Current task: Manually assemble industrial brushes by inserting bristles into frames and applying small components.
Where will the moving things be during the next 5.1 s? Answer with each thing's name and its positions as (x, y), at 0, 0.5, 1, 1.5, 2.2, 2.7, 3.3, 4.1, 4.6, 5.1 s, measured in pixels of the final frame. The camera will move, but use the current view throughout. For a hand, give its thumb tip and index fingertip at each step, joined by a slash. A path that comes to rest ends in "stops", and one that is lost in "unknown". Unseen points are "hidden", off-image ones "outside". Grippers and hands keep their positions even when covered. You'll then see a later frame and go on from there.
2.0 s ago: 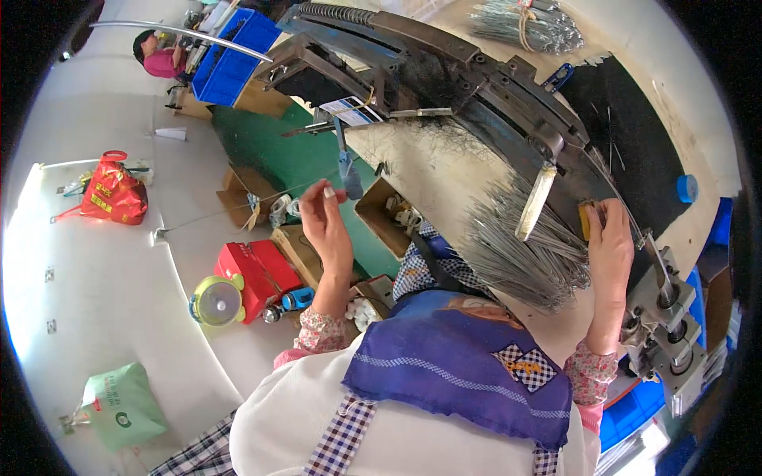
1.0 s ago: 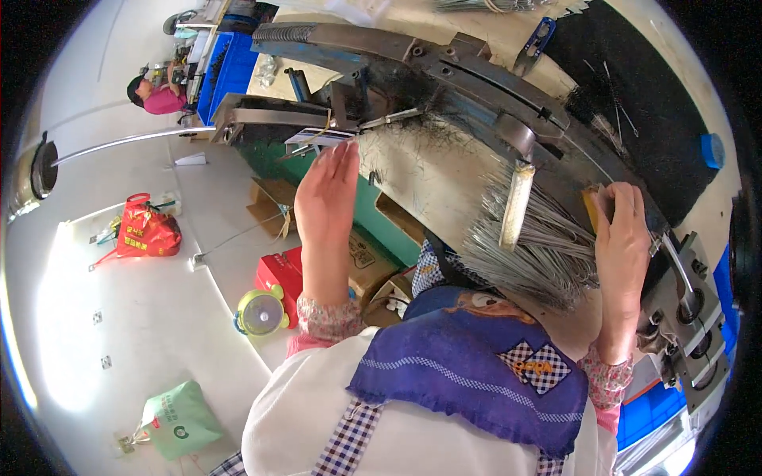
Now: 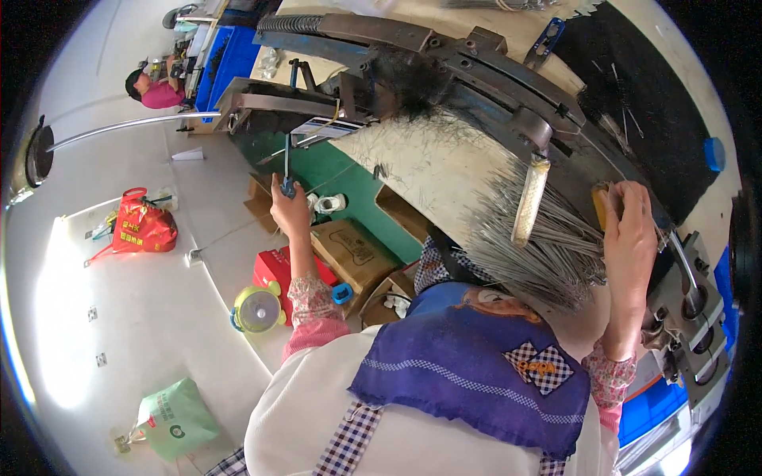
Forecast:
blue-handled lever: (287, 187) (305, 191) (326, 184) (323, 183) (327, 196) stops
left hand: (298, 183)/(275, 173) (315, 187)/(291, 175) (338, 183)/(302, 170) (337, 181)/(305, 169) unknown
right hand: (614, 199)/(621, 190) (611, 202)/(620, 191) (604, 184)/(615, 178) (599, 187)/(616, 184) (606, 182)/(619, 179) (610, 185)/(623, 179) (607, 177)/(622, 174) (607, 185)/(621, 183) stops

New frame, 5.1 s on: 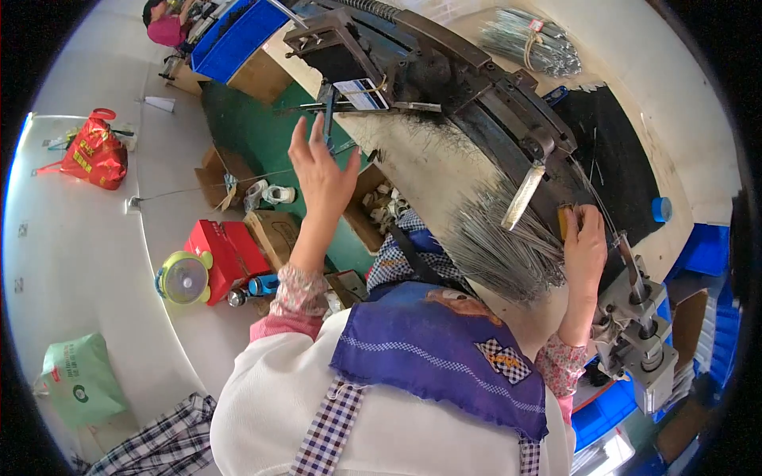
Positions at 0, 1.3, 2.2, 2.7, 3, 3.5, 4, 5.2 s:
yellow bristle holder: (564, 223) (591, 292) (644, 205) (588, 192) (594, 193) (593, 195) (582, 174) (584, 174)
flat metal comb: hidden hidden hidden (622, 177) (617, 180) (608, 185) (588, 171) (589, 173)
left hand: (345, 145)/(318, 118) (406, 109)/(414, 121) (581, 189)/(579, 209) (577, 182)/(579, 208) (568, 159)/(606, 200) (555, 150)/(607, 200) (548, 135)/(592, 181) (546, 137)/(587, 175)
right hand: (572, 213)/(581, 214) (607, 283)/(608, 293) (652, 217)/(654, 202) (604, 191)/(595, 186) (606, 192)/(611, 182) (619, 207)/(621, 190) (605, 195)/(602, 184) (604, 195)/(602, 183)

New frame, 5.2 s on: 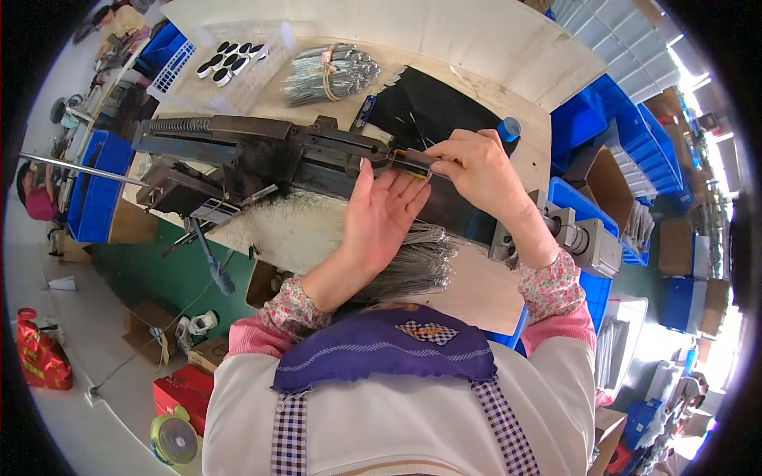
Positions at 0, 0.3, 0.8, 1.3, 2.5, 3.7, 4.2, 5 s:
yellow bristle holder: (411, 163) (404, 160) (411, 161) (404, 164) (423, 203) stops
flat metal comb: (417, 157) (406, 169) (444, 166) (423, 161) (466, 271) (546, 208) (444, 191) (453, 182)
blue-handled lever: (221, 277) (221, 277) (221, 277) (221, 277) (196, 278) (222, 275) stops
white-handled clamp lever: (374, 209) (374, 209) (374, 209) (374, 209) (374, 209) (374, 209) (378, 190) (305, 186)
thin folded metal wire: hidden hidden hidden hidden hidden (433, 214) (362, 165) (379, 155)
left hand: (363, 157)/(417, 160) (361, 161)/(413, 161) (358, 163)/(407, 165) (359, 166)/(408, 167) (202, 267)/(168, 256) (425, 257)/(436, 236) (362, 193)/(376, 211) (424, 183)/(418, 180)
right hand: (439, 165)/(433, 157) (431, 168)/(430, 158) (461, 181)/(458, 151) (437, 185)/(432, 152) (454, 274)/(456, 267) (523, 207)/(517, 198) (463, 192)/(455, 180) (459, 184)/(457, 175)

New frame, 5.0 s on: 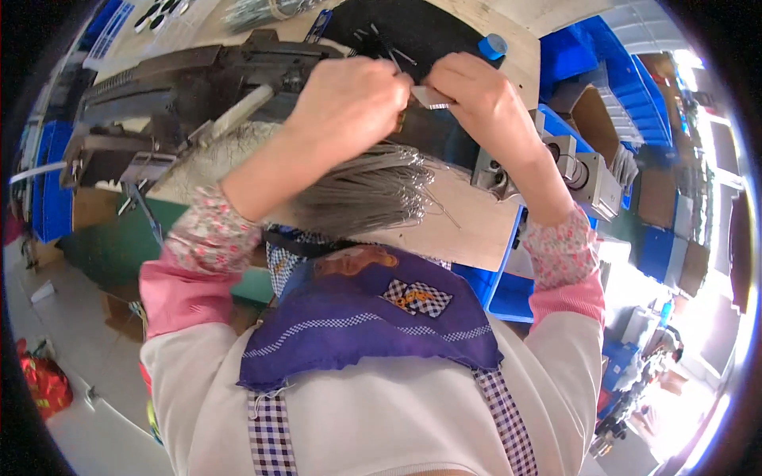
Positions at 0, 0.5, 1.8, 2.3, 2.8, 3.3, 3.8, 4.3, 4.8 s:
yellow bristle holder: (401, 120) (401, 120) (497, 98) (382, 78) (380, 71) (378, 75) (380, 73) (374, 74) (370, 68)
flat metal comb: (431, 96) (374, 68) (544, 86) (406, 56) (437, 21) (395, 73) (393, 70) (386, 66) (425, 145)
thin folded metal wire: (347, 60) (354, 60) (414, 88) stops
left hand: (394, 98)/(386, 96) (266, 105)/(307, 125) (436, 101)/(439, 125) (378, 82)/(393, 101) (333, 62)/(405, 67) (314, 77)/(384, 74) (319, 65)/(391, 69) (310, 69)/(386, 69) (314, 66)/(379, 70)
right hand: (438, 99)/(437, 87) (359, 71)/(368, 58) (509, 82)/(506, 78) (400, 74)/(388, 60) (432, 53)/(423, 41) (416, 79)/(407, 67) (418, 79)/(408, 69) (410, 69)/(400, 61) (410, 94)/(404, 71)

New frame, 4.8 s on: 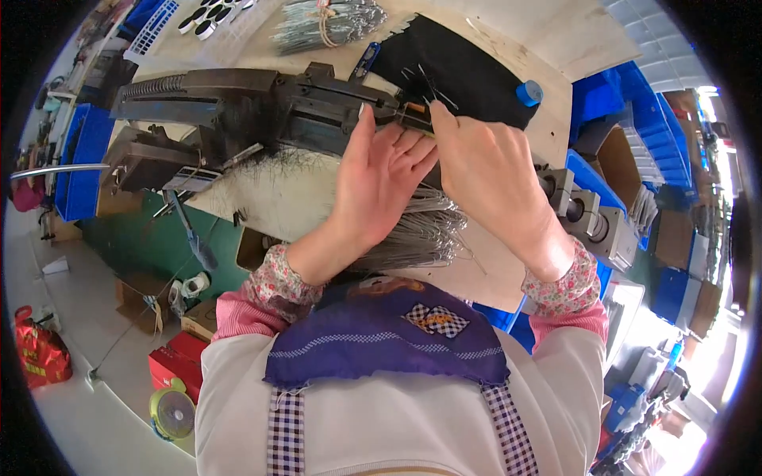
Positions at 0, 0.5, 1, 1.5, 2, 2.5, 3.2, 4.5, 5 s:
yellow bristle holder: (416, 115) (434, 150) (426, 151) (426, 151) (426, 151) (426, 151) (426, 151) hidden (522, 163)
flat metal comb: (460, 193) (480, 264) (572, 246) (533, 237) (466, 143) (454, 131) (459, 129) (417, 139) (425, 127)
blue-handled lever: (201, 250) (201, 250) (173, 247) (203, 252) stops
white-handled clamp lever: (377, 182) (377, 182) (377, 182) (377, 182) (384, 167) (371, 172) stops
thin folded metal wire: hidden hidden (501, 199) (444, 234) (402, 170) (413, 152) (430, 125) (416, 123) (416, 123)
left hand: (363, 108)/(424, 118) (421, 147)/(436, 142) (184, 238)/(151, 230) (318, 226)/(310, 203) (407, 193)/(417, 212) (285, 204)/(298, 202) (395, 121)/(406, 115) (231, 156)/(254, 163) (457, 151)/(455, 173)
right hand: (451, 144)/(447, 122) (481, 262)/(482, 241) (547, 230)/(551, 226) (508, 232)/(505, 226) (485, 149)/(471, 131) (476, 143)/(465, 129) (449, 136)/(447, 117) (429, 148)/(435, 140) (525, 155)/(535, 156)

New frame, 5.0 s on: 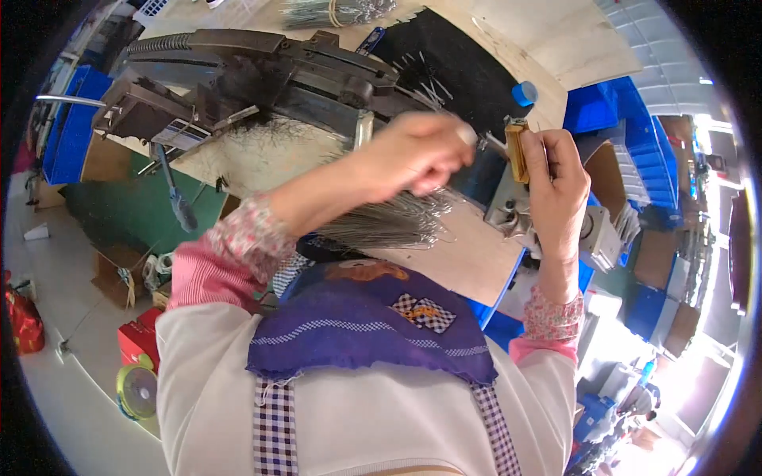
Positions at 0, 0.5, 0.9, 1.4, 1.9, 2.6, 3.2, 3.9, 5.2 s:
yellow bristle holder: (518, 151) (421, 102) (441, 106) (421, 98) (425, 101) (416, 95) (438, 138) (447, 145) (447, 145)
flat metal comb: (424, 112) (437, 97) (460, 78) (434, 100) (433, 96) (432, 95) (463, 233) (591, 252) (435, 117)
blue-handled lever: (182, 211) (182, 211) (182, 211) (182, 211) (182, 211) (182, 211) (182, 211) (144, 221) (184, 207)
thin folded metal wire: hidden hidden hidden hidden hidden hidden hidden (520, 214) (332, 184)
left hand: (456, 132)/(451, 154) (430, 109)/(438, 130) (417, 100)/(446, 126) (377, 86)/(437, 101) (374, 81)/(435, 96) (362, 80)/(423, 94) (429, 131)/(435, 131) (153, 213)/(123, 209) (318, 172)/(318, 186)
right hand: (521, 145)/(530, 148) (446, 102)/(438, 94) (450, 99)/(440, 94) (464, 117)/(448, 95) (460, 111)/(453, 98) (453, 127)/(451, 88) (465, 230)/(469, 216) (572, 226)/(566, 221) (462, 137)/(460, 129)

